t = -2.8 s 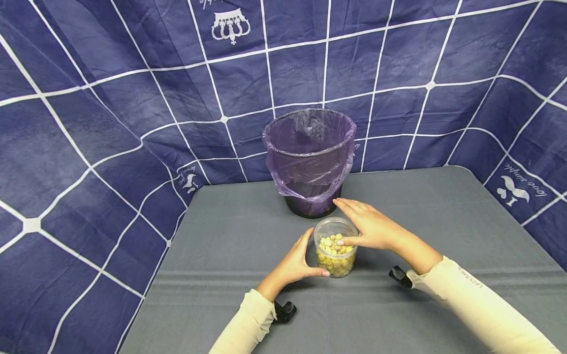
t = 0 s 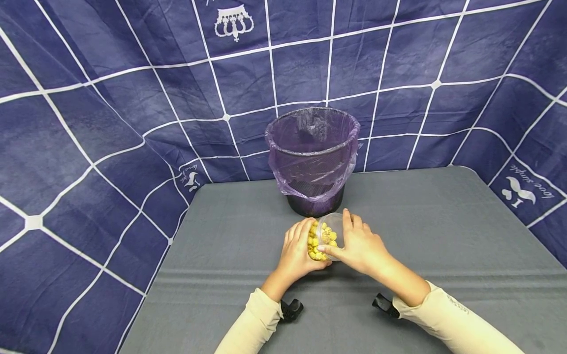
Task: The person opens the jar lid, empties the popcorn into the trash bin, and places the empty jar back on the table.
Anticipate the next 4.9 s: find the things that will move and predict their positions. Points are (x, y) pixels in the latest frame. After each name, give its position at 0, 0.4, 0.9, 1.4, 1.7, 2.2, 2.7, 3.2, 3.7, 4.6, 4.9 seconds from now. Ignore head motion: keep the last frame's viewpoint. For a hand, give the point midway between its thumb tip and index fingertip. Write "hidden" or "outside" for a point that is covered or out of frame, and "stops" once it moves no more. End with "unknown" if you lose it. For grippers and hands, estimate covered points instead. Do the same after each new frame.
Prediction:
clear round jar lid: (336, 236) (336, 237) (336, 240) (335, 238) (334, 237) (334, 239) (334, 238) (335, 238) (336, 241) (351, 231) (371, 230)
right hand: (332, 230) (330, 236) (329, 246) (330, 233) (330, 236) (330, 243) (332, 230) (329, 236) (330, 245) (347, 235) (367, 234)

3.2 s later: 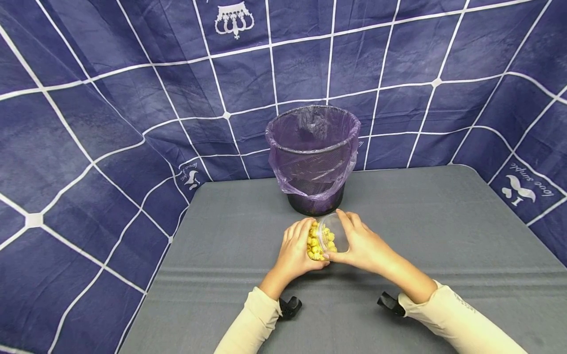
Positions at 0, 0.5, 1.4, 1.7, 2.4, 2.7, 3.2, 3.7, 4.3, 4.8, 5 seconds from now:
clear round jar lid: (336, 236) (336, 239) (352, 229) (371, 228) (394, 244) stops
right hand: (330, 234) (331, 243) (347, 233) (367, 232) (388, 247) (387, 249) (383, 236) (383, 184) (376, 137) (357, 121) (353, 125)

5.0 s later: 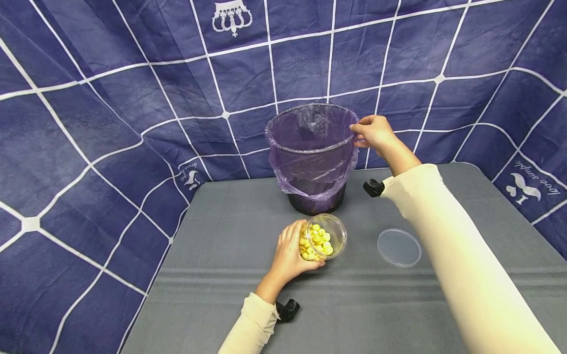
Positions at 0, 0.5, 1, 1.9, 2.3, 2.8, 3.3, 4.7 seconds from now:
clear plastic jar: (322, 238) (290, 217) (249, 184) (259, 115) (268, 110) (270, 111) (278, 109) (272, 111)
yellow popcorn: (315, 242) (290, 223) (251, 192) (254, 124) (264, 120) (281, 124) (295, 134) (315, 193)
left hand: (313, 245) (284, 224) (241, 186) (249, 118) (261, 111) (269, 112) (286, 99) (267, 112)

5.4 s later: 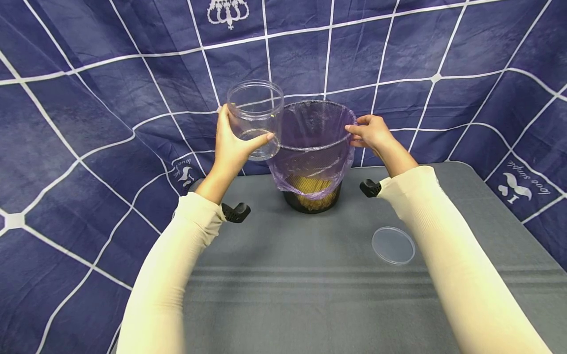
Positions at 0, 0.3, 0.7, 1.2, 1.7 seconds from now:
clear plastic jar: (256, 120) (262, 134) (277, 157) (299, 190) (312, 212)
left hand: (250, 116) (255, 135) (270, 159) (292, 193) (306, 214)

